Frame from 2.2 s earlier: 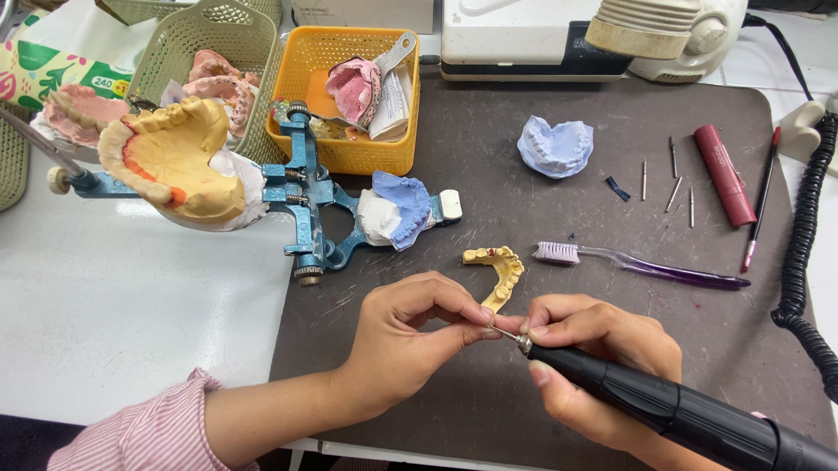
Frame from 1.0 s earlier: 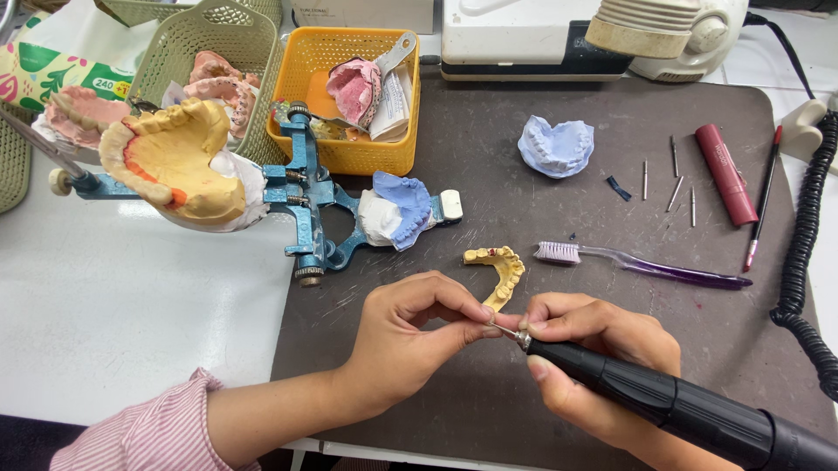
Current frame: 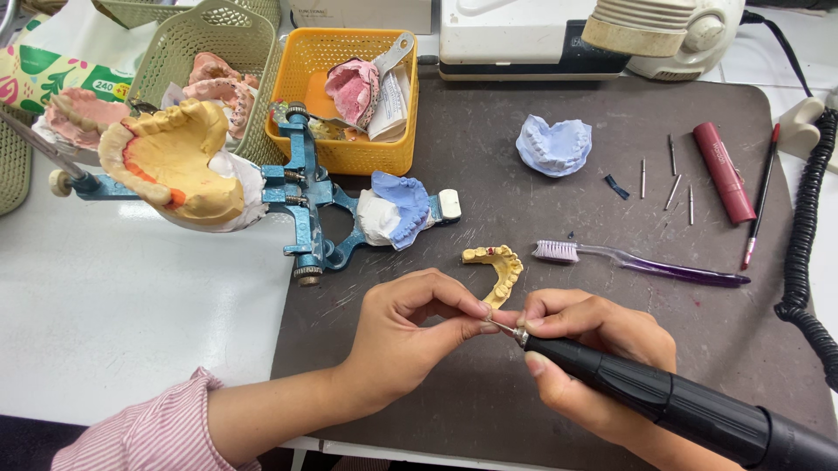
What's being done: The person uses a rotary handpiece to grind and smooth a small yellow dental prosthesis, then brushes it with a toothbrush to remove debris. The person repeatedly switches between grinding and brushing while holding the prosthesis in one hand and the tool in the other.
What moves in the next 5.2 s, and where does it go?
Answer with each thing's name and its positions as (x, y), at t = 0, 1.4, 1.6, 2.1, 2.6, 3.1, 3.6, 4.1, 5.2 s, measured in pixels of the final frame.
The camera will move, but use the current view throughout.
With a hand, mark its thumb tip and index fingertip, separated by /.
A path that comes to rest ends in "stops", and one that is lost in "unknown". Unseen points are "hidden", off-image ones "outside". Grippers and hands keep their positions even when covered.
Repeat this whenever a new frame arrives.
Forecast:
black rotary handpiece: (672, 400) (673, 401) (673, 403) (750, 295) (837, 185) outside (820, 144) outside outside
purple toothbrush: (642, 263) (642, 263) (642, 263) (642, 263) (642, 263) (642, 263) (642, 263) (642, 263) (582, 273)
tiny dental crown: (488, 318) (489, 318) (487, 319) (489, 307) (496, 313) hidden hidden hidden (494, 283)
left hand: (480, 323)/(477, 316) (481, 325)/(476, 316) (480, 324)/(478, 316) (477, 316)/(489, 296) (483, 316)/(498, 305) (492, 357)/(507, 355) (498, 362)/(494, 351) (503, 371)/(496, 361) (479, 290)/(490, 277)
right hand: (534, 355)/(538, 330) (533, 359)/(539, 331) (533, 359)/(537, 332) (643, 248)/(626, 230) (747, 139)/(728, 148) (818, 69)/(785, 97) (782, 89)/(754, 106) (780, 74)/(763, 93) (571, 286)/(548, 260)

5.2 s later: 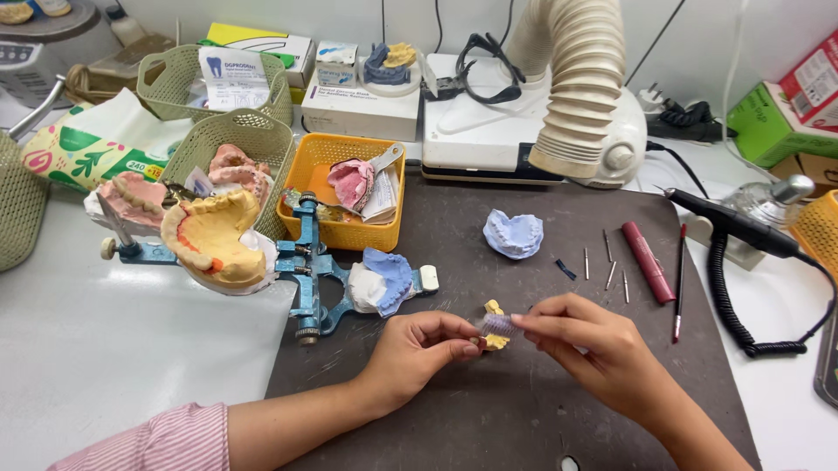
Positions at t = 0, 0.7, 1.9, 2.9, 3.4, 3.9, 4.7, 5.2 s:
purple toothbrush: (550, 334) (577, 338) (560, 353) (572, 292) stops
tiny dental crown: (479, 343) (479, 353) hidden (488, 350) (487, 358) (491, 360) (522, 315) (513, 312)
left hand: (467, 348)/(476, 338) (469, 354)/(475, 347) (467, 354)/(474, 345) (476, 355)/(490, 344) (477, 362)/(485, 352) (479, 364)/(486, 354) (467, 363)/(493, 345) (474, 344)/(483, 310)
right hand: (542, 346)/(524, 323) (541, 346)/(523, 320) (535, 368)/(517, 348) (507, 365)/(503, 346) (500, 371)/(497, 350) (500, 370)/(500, 349) (528, 323)/(528, 312) (521, 317)/(519, 305)

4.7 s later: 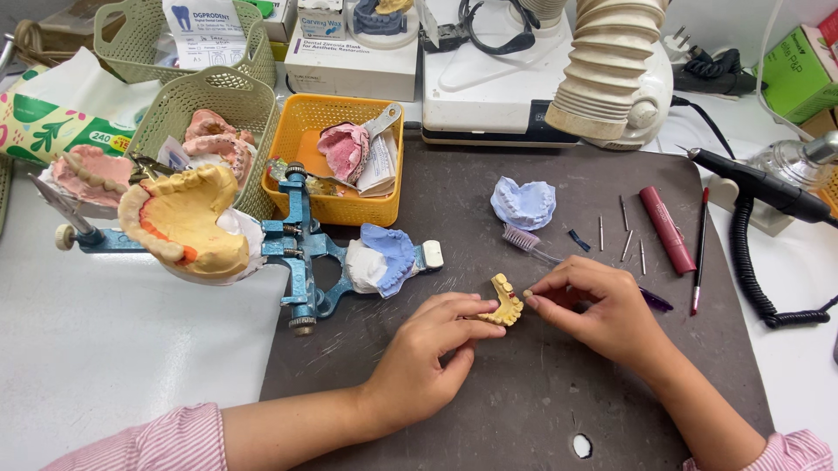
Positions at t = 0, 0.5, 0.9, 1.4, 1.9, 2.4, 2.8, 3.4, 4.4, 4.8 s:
small yellow dental arch model: (504, 306) (503, 313) (498, 285) (504, 320) (505, 320) (504, 322) (502, 320) (503, 318) (511, 331) (513, 328)
tiny dental crown: (528, 294) (518, 292) (521, 303) (526, 293) (514, 307) (506, 309) (501, 306) (502, 299) (501, 312) (501, 312)
left hand: (470, 348)/(498, 330) (477, 327)/(487, 292) (468, 312)/(469, 295) (470, 334)/(478, 322) (473, 339)/(484, 323) (482, 355)/(494, 337) (484, 351)/(492, 335) (482, 351)/(486, 335) (486, 391)/(505, 377) (484, 395)/(502, 375)
right hand: (535, 304)/(534, 292) (527, 297)/(525, 285) (526, 307)/(532, 298) (535, 302)/(530, 287) (528, 314)/(516, 295) (514, 316)/(518, 303) (511, 312)/(512, 299) (530, 317)/(510, 297) (527, 324)/(520, 313) (562, 296)/(543, 289)

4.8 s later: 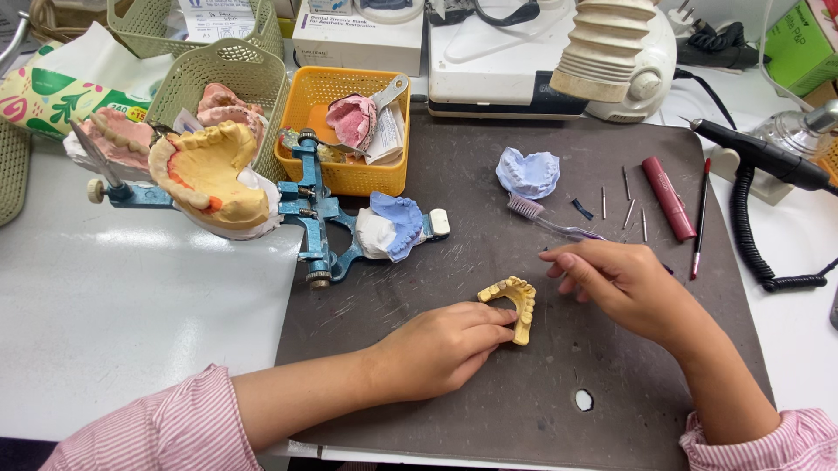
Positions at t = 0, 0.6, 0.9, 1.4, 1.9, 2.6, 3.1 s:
left hand: (490, 359)/(507, 339) (445, 442)/(465, 402) (453, 427)/(462, 396) (479, 431)/(496, 385) (503, 437)/(524, 405) outside/(544, 410) (501, 454)/(517, 425)
right hand: (565, 265)/(546, 261) (598, 449)/(627, 385) (629, 455)/(640, 408) (669, 422)/(665, 377) (673, 455)/(665, 422) (665, 340)/(663, 335) (546, 198)/(535, 176)

